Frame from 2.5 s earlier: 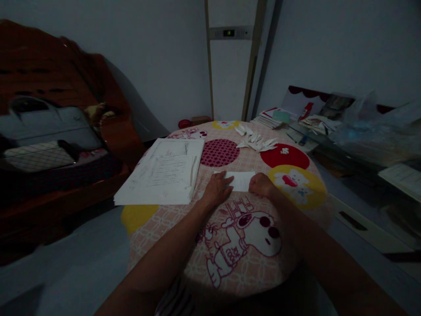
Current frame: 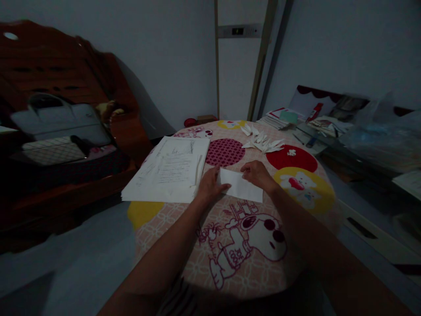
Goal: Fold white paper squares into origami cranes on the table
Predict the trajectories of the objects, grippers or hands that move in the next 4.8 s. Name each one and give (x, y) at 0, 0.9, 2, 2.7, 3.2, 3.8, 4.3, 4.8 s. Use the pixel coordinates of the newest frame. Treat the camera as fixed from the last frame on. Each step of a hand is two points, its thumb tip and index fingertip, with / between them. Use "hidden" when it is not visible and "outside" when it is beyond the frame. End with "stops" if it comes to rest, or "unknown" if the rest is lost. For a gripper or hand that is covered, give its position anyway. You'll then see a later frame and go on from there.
white paper square: (240, 184) (257, 189) (248, 194) stops
left hand: (229, 184)/(220, 164) (234, 190)/(240, 181) (229, 198)/(229, 202) (222, 195)/(226, 187) stops
right hand: (246, 175)/(241, 173) (279, 185)/(280, 187) (266, 199)/(267, 202) (265, 195)/(260, 190) stops

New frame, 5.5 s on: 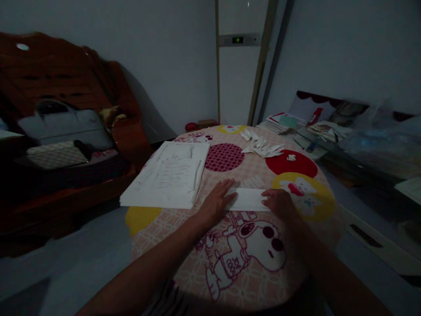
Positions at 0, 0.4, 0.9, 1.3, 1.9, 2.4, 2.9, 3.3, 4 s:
left hand: (226, 205)/(237, 196) (230, 208)/(243, 201) (234, 210)/(247, 204) (234, 209)/(246, 204) (233, 209)/(246, 204) (237, 208)/(243, 196) (234, 210)/(236, 192) (216, 209)/(225, 193) (235, 195)/(235, 185)
right hand: (263, 202)/(261, 197) (267, 201)/(263, 195) (252, 201)/(248, 202) (249, 207)/(248, 208) (275, 209)/(273, 212) (250, 208)/(250, 209) (251, 209)/(251, 209) (252, 210)/(252, 210) (259, 187)/(260, 186)

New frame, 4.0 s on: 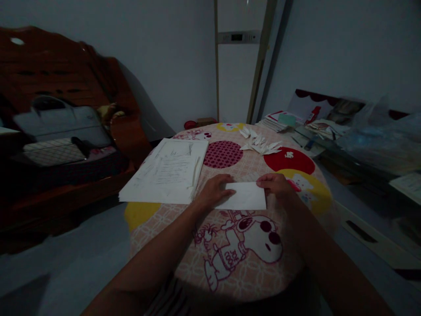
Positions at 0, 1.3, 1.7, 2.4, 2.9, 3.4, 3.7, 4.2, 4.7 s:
white paper square: (241, 196) (234, 175) (236, 171) (237, 165) (235, 173) (235, 178) (235, 180) (235, 183) (236, 185)
left hand: (233, 191)/(233, 181) (221, 176)/(217, 175) (220, 176)/(217, 165) (218, 173)/(216, 172) (228, 175)/(220, 158) (233, 178)/(231, 179) (233, 180)/(231, 182) (234, 182)/(229, 186) (233, 185)/(230, 188)
right hand: (257, 183)/(258, 182) (255, 166)/(255, 160) (252, 171)/(253, 172) (253, 171)/(255, 174) (242, 176)/(241, 175) (237, 176)/(237, 170) (238, 178)/(236, 177) (238, 182)/(236, 181) (239, 182)/(237, 185)

